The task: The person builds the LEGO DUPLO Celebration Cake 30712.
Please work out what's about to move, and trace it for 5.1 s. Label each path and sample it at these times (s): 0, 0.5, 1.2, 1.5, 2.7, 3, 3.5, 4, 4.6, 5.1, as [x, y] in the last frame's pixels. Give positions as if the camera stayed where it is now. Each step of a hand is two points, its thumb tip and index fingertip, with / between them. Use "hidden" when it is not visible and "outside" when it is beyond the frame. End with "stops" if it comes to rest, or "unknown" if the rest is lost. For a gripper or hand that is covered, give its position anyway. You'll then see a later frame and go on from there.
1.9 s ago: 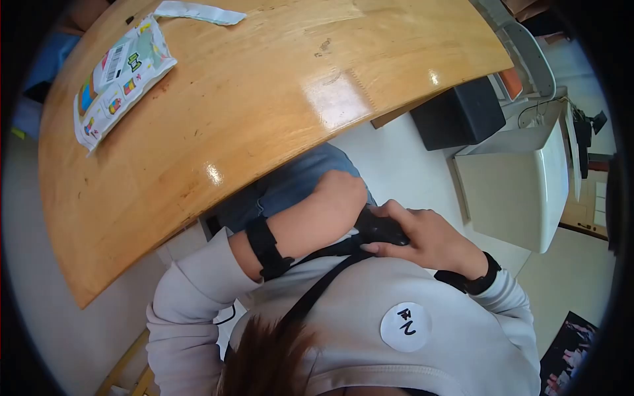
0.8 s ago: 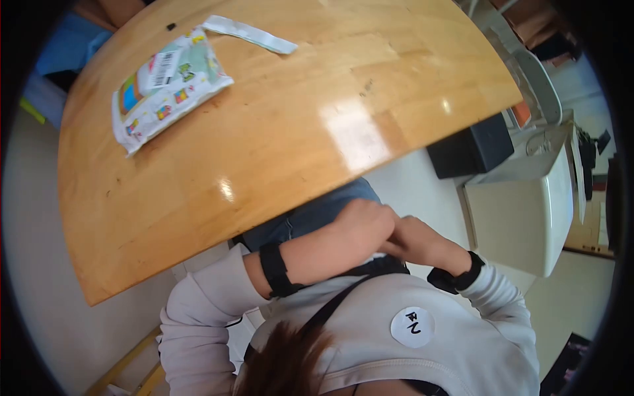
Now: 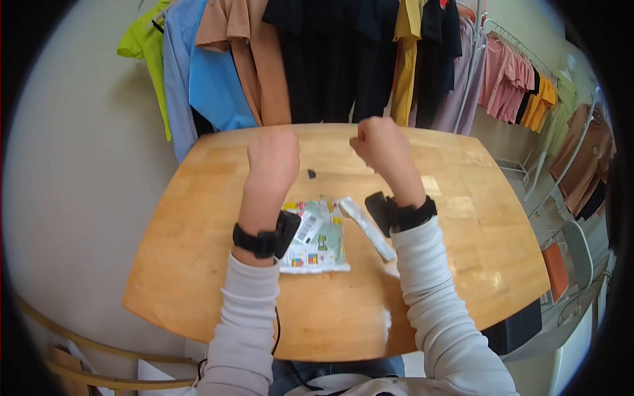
left hand: [297, 141]/[285, 143] [307, 168]/[299, 168] [325, 172]/[308, 174] [324, 172]/[307, 173] [325, 172]/[309, 173] [323, 172]/[308, 174] [324, 172]/[310, 172] [323, 171]/[309, 172] [324, 171]/[310, 171] [319, 171]/[310, 171]
right hand: [361, 137]/[364, 137] [352, 158]/[357, 157] [343, 162]/[357, 166] [341, 162]/[356, 166] [336, 169]/[354, 167] [337, 168]/[354, 167] [334, 167]/[354, 169] [338, 164]/[359, 167] [337, 167]/[358, 167] [333, 169]/[352, 167]

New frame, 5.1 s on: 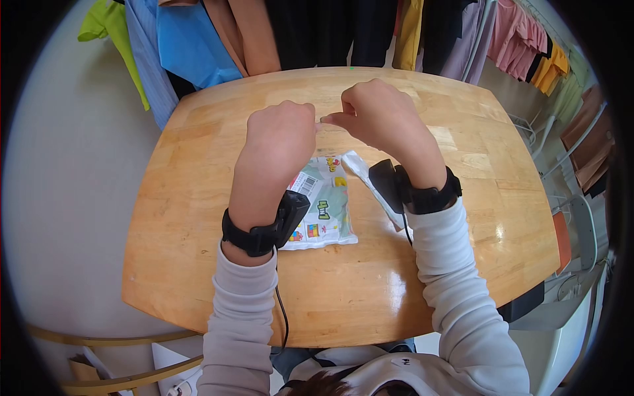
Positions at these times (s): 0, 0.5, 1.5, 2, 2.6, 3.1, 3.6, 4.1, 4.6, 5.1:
printed DUPLO plastic bag: [311, 202] [311, 202] [303, 187] [318, 196] [370, 229] [157, 193] [202, 254] stops
paper instruction leaflet: hidden hidden hidden hidden [360, 209] [332, 198] [322, 195] [295, 149] [310, 122] [332, 178]
left hand: [314, 122]/[303, 122] [315, 116]/[304, 120] [257, 156]/[247, 162] [268, 145]/[261, 141] [252, 155]/[245, 139] [146, 161]/[150, 159] [171, 179]/[162, 178] [260, 157]/[285, 150] [244, 147]/[268, 166] [353, 225]/[290, 133]
right hand: [333, 119]/[357, 115] [334, 118]/[358, 113] [372, 159]/[369, 142] [368, 168]/[370, 152] [388, 177]/[386, 171] [340, 186]/[342, 162] [323, 198]/[330, 178] [310, 141]/[320, 140] [347, 99]/[332, 81] [337, 114]/[314, 115]

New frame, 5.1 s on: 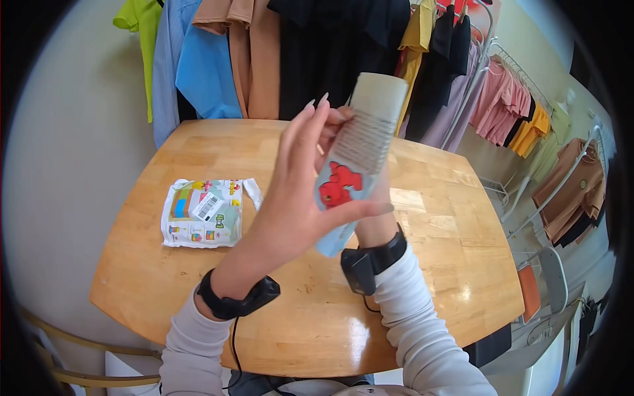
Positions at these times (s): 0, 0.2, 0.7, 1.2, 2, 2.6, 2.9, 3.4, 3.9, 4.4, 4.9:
paper instruction leaflet: [357, 158] [301, 135] [267, 155] [273, 164] [271, 168] [266, 170] [267, 171] [269, 174] [269, 179] [279, 181] [294, 160]
left hand: [377, 197]/[328, 112] [328, 152]/[302, 113] [260, 118]/[261, 99] [276, 150]/[288, 122] [209, 125]/[289, 135] [222, 127]/[276, 117] [207, 130]/[280, 119] [228, 127]/[277, 123] [223, 129]/[261, 124] [272, 134]/[295, 131] [262, 145]/[283, 129]
right hand: [365, 109]/[346, 106] [336, 112]/[298, 99] [256, 189]/[277, 127] [258, 197]/[280, 138] [262, 198]/[268, 150] [273, 170]/[270, 152] [272, 174]/[269, 153] [284, 165]/[287, 157] [274, 181]/[282, 163] [298, 160]/[309, 158] [347, 132]/[347, 137]

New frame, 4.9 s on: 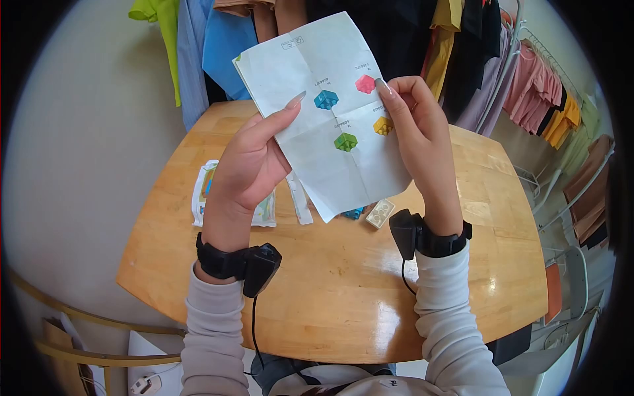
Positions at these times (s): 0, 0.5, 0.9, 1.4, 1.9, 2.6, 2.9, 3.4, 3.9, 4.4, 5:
paper instruction leaflet: [324, 116] [320, 103] [388, 142] [387, 123] [358, 113] [360, 112] [361, 110] [371, 119] [361, 106] [364, 110] [381, 128]
left hand: [288, 98]/[311, 84] [290, 103]/[303, 84] [364, 201]/[382, 162] [302, 118]/[344, 97] [331, 120]/[334, 101] [317, 119]/[331, 97] [321, 119]/[331, 99] [280, 111]/[325, 96] [275, 104]/[298, 88] [266, 104]/[289, 87] [332, 125]/[329, 112]
right hand: [383, 87]/[383, 94] [384, 102]/[382, 108] [403, 89]/[405, 85] [406, 85]/[408, 72] [414, 83]/[417, 73] [443, 88]/[427, 76] [444, 90]/[429, 78] [459, 93]/[445, 77] [480, 99]/[472, 85] [481, 99]/[473, 87] [483, 100]/[475, 89]

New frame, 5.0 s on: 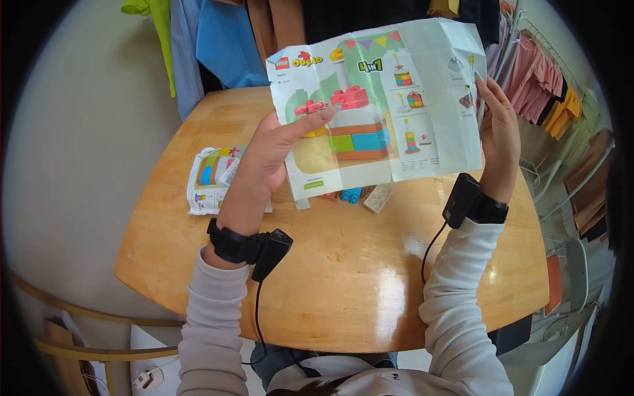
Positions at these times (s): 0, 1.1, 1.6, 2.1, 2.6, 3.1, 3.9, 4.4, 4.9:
paper instruction leaflet: [376, 107] [387, 111] [380, 106] [384, 107] [390, 101] [386, 106] [387, 105] [379, 125] [424, 182]
left hand: [325, 102]/[323, 91] [351, 122]/[344, 108] [339, 110]/[335, 102] [338, 113]/[335, 104] [338, 112]/[336, 104] [340, 110]/[343, 104] [316, 99]/[342, 99] [316, 94]/[339, 88] [374, 149]/[373, 128]
right hand: [483, 81]/[474, 70] [489, 81]/[481, 69] [497, 85]/[490, 73] [498, 87]/[492, 77] [501, 84]/[487, 69] [464, 78]/[434, 66] unknown

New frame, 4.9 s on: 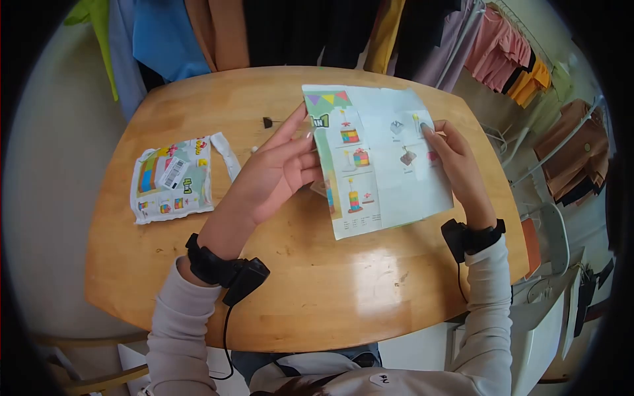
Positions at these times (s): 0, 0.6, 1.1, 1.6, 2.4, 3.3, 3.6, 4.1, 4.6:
paper instruction leaflet: [378, 158] [390, 170] [396, 163] stops
white DUPLO brick: [325, 181] [325, 181] [321, 190] [316, 221] stops
coral flower piece: [265, 175] [265, 175] [264, 176] [265, 176] [266, 233] [257, 224] stops
blue DUPLO brick: [293, 182] [293, 182] [293, 182] [293, 182] [292, 175] [305, 191] stops
brown DUPLO plate: [316, 166] [316, 166] [316, 166] [316, 166] [316, 166] [316, 166] [319, 158] [335, 174] [335, 174]
left hand: [307, 129]/[310, 104] [286, 127]/[289, 110] [271, 192]/[268, 157] [273, 190]/[268, 166] [274, 230]/[276, 231] [259, 193]/[257, 173] [265, 178]/[267, 154] [291, 161]/[290, 143] [295, 159]/[298, 135]
right hand: [427, 127]/[423, 133] [386, 203]/[389, 169] [319, 206]/[323, 179] [312, 205]/[322, 200] [312, 186]/[306, 170] [310, 185]/[300, 172] [318, 149]/[308, 136] [313, 147]/[320, 148] [318, 143]/[329, 156]

